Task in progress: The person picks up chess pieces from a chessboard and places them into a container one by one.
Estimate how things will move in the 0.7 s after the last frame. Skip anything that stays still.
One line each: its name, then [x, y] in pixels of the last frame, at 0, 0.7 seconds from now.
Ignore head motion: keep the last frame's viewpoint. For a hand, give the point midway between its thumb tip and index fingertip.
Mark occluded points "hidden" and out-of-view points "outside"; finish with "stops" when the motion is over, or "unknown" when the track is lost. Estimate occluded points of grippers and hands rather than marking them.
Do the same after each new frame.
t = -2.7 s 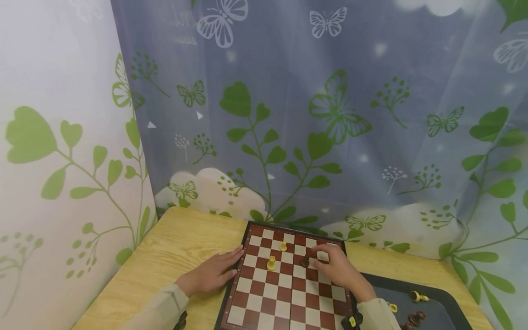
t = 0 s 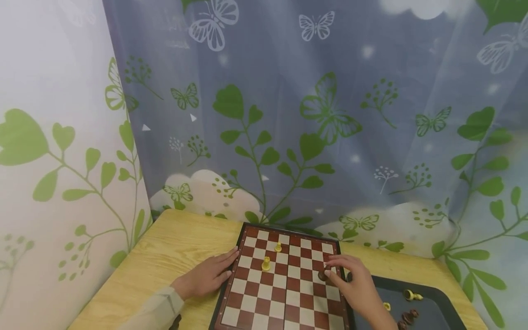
dark brown chess piece: [323, 273] [344, 282]
right hand: [321, 262] [340, 268]

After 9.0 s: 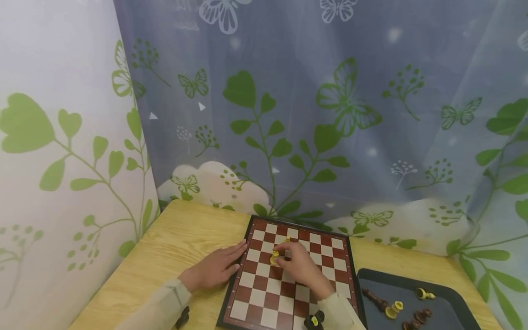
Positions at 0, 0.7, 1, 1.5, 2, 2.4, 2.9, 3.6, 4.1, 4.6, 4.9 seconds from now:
yellow chess rook: [275, 258] [273, 252] [272, 254] [281, 254] [295, 259] [306, 262] [329, 267] [356, 282] [370, 292] [379, 303] [379, 304]
right hand: [273, 250] [273, 245] [272, 247] [279, 248] [293, 251] [304, 253] [326, 257] [352, 270] [365, 280] [374, 289] [374, 291]

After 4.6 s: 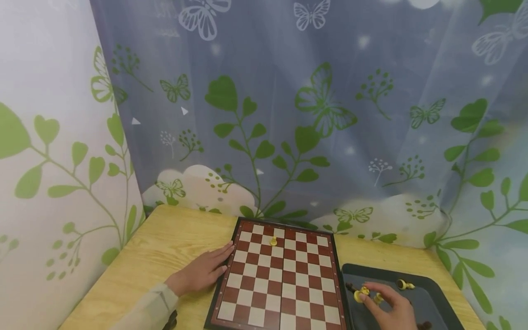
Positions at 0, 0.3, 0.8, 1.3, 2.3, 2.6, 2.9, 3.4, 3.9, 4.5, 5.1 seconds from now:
yellow chess rook: [361, 295] [361, 296] [360, 296] [362, 295] [368, 292] [371, 294] [371, 296] [349, 290] stops
right hand: [356, 283] [356, 284] [355, 284] [357, 284] [362, 282] [364, 283] [363, 285] [364, 288] [359, 287] [335, 295] [309, 286]

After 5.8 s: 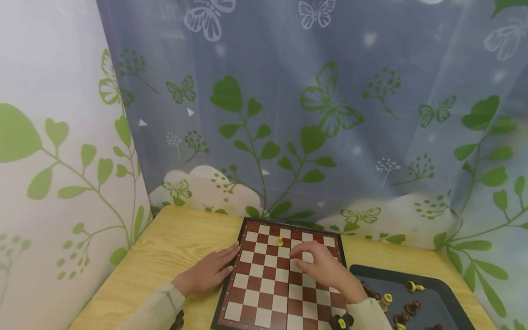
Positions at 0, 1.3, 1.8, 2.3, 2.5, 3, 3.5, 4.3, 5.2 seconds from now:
yellow chess pawn: [280, 242] [279, 241] [278, 240] [281, 241] [284, 241] [288, 241] [301, 245] [330, 253] [370, 269]
right hand: [289, 254] [278, 235] [278, 233] [280, 234] [282, 234] [286, 235] [298, 239] [325, 246] [364, 259]

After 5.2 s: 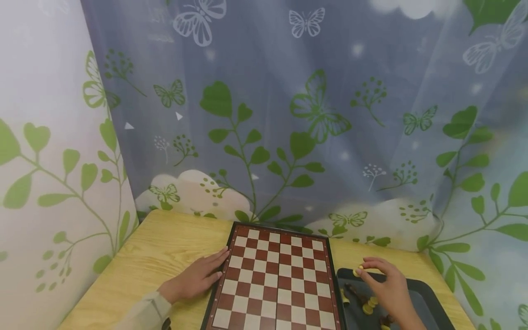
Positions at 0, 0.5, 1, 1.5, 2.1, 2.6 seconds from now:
yellow chess pawn: [357, 271] [371, 275] [379, 281] [380, 288] [382, 293] hidden
right hand: [352, 262] [364, 266] [372, 270] [373, 277] [374, 282] unknown

